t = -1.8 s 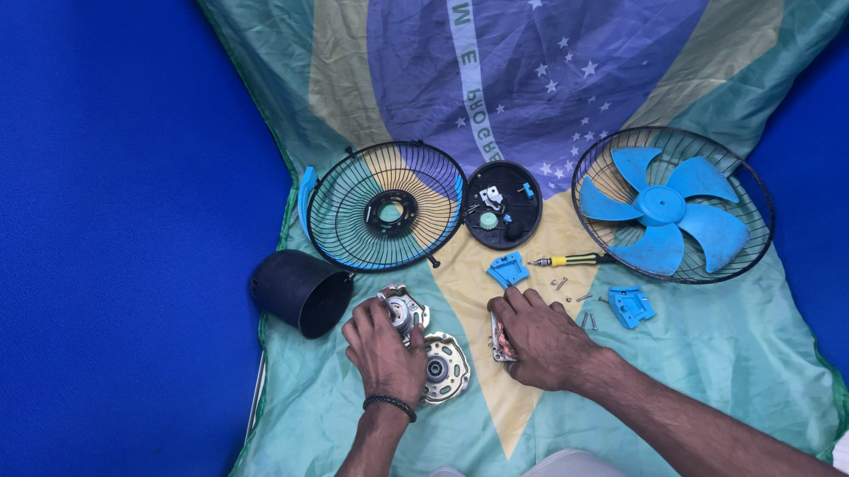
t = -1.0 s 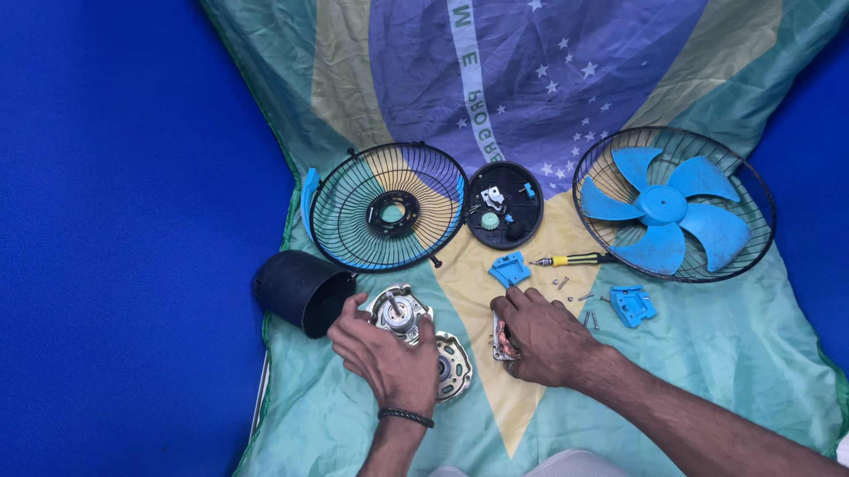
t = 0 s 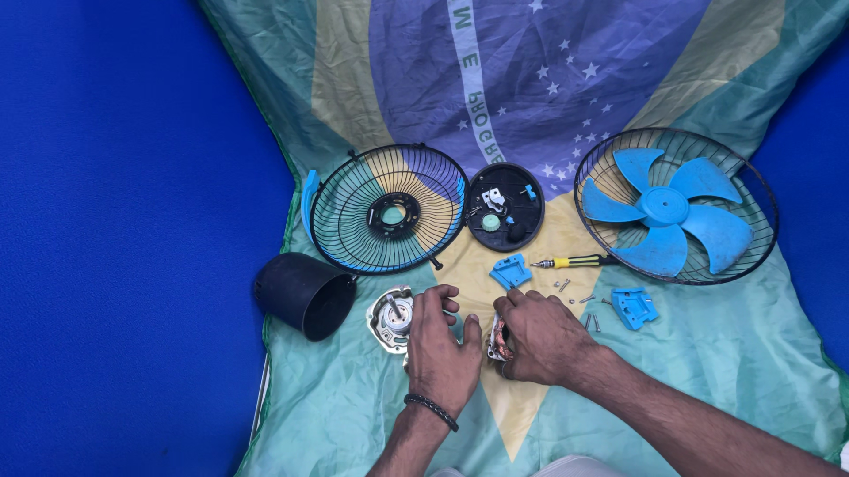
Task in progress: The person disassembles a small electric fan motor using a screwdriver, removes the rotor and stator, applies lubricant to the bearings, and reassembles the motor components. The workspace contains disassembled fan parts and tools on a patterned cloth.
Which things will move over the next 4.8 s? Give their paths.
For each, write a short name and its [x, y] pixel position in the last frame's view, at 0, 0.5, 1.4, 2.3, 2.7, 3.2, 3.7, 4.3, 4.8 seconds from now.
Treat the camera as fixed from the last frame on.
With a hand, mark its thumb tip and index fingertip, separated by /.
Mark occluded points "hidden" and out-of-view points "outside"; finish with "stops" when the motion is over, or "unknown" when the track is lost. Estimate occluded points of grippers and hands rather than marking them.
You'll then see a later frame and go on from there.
copper-wound motor stator: [501, 338] [502, 340] [509, 336] [507, 314] [503, 317] [467, 305] [405, 310] [406, 315] [414, 312]
metal motor housing with rotor and shaft: [394, 319] [394, 319] [394, 319] [394, 319] [394, 319] [394, 319] [399, 342] [417, 321] [411, 316]
left hand: [473, 322]/[454, 295] [475, 326]/[470, 303] [459, 329]/[469, 303] [485, 298]/[501, 298] [468, 295]/[490, 301] [410, 361]/[353, 325] [430, 357]/[399, 306] [430, 340]/[400, 300] [435, 347]/[387, 288]
right hand: [503, 367]/[510, 314] [503, 368]/[505, 315] [515, 370]/[508, 310] [497, 348]/[498, 275] [490, 354]/[498, 279] [451, 354]/[446, 278] [405, 349]/[381, 277] [412, 347]/[390, 288] [419, 343]/[399, 287]

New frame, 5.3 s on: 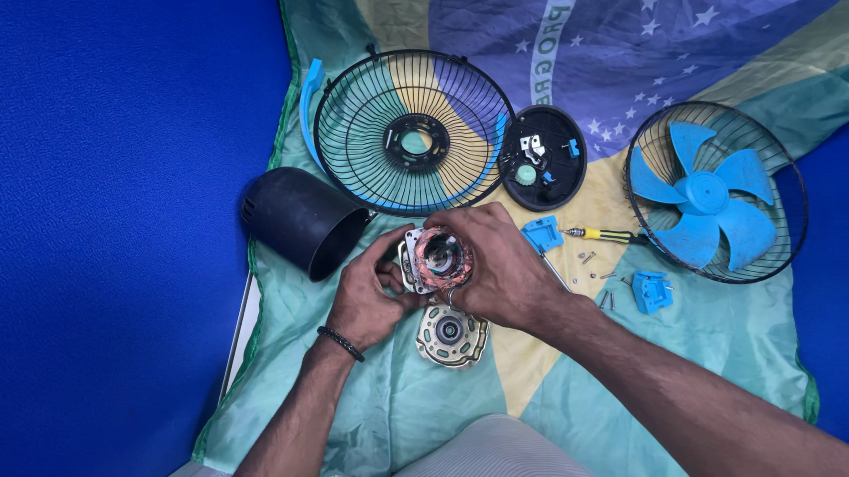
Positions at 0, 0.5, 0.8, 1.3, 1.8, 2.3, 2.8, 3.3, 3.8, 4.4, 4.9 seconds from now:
copper-wound motor stator: [439, 260] [432, 261] [433, 257] [437, 252] [476, 192] [443, 254] [423, 254] [430, 257] stops
metal motor housing with rotor and shaft: [430, 265] [425, 266] [427, 265] [429, 260] [435, 268] [409, 269] [423, 259] [430, 256] [427, 261] [423, 264] [428, 270]
left hand: [425, 305]/[415, 233] [411, 289]/[421, 237] [439, 296]/[425, 238] [438, 284]/[425, 239] [438, 287]/[427, 245] [436, 285]/[420, 244] [437, 285]/[414, 237] [413, 275]/[414, 242] [408, 281]/[410, 235] [404, 260]/[401, 232] [424, 253]/[411, 234]
right hand: [446, 299]/[431, 223] [444, 287]/[417, 225] [427, 299]/[428, 221] [432, 288]/[423, 215] [455, 248]/[496, 147] [442, 299]/[413, 215] [429, 281]/[408, 215] [441, 296]/[419, 222] [443, 289]/[419, 229] [442, 291]/[434, 217] [440, 303]/[432, 225]

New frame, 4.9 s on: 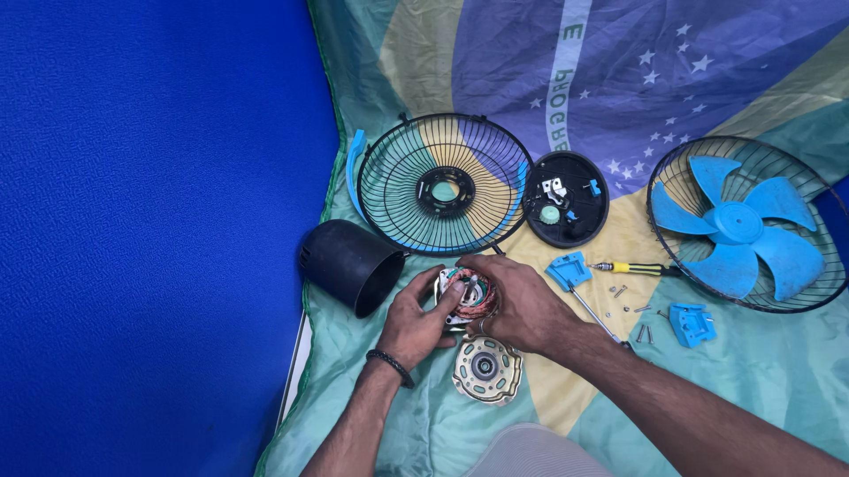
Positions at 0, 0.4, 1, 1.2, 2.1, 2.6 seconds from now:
copper-wound motor stator: [467, 294] [471, 296] [485, 307] [480, 306] [489, 302] [489, 303]
metal motor housing with rotor and shaft: [460, 302] [463, 304] [478, 313] [475, 312] [489, 311] [489, 312]
slotted metal motor end cover: [487, 368] [487, 368] [487, 368] [487, 368] [482, 382] [514, 375]
left hand: [457, 288]/[445, 272] [461, 285]/[448, 266] [472, 297]/[456, 275] [473, 294]/[451, 275] [483, 297]/[466, 277] [483, 300]/[467, 274]
right hand: [473, 332]/[461, 262] [475, 333]/[466, 263] [484, 349]/[477, 265] [492, 347]/[486, 264] [493, 385]/[526, 355] [538, 367]/[537, 367]

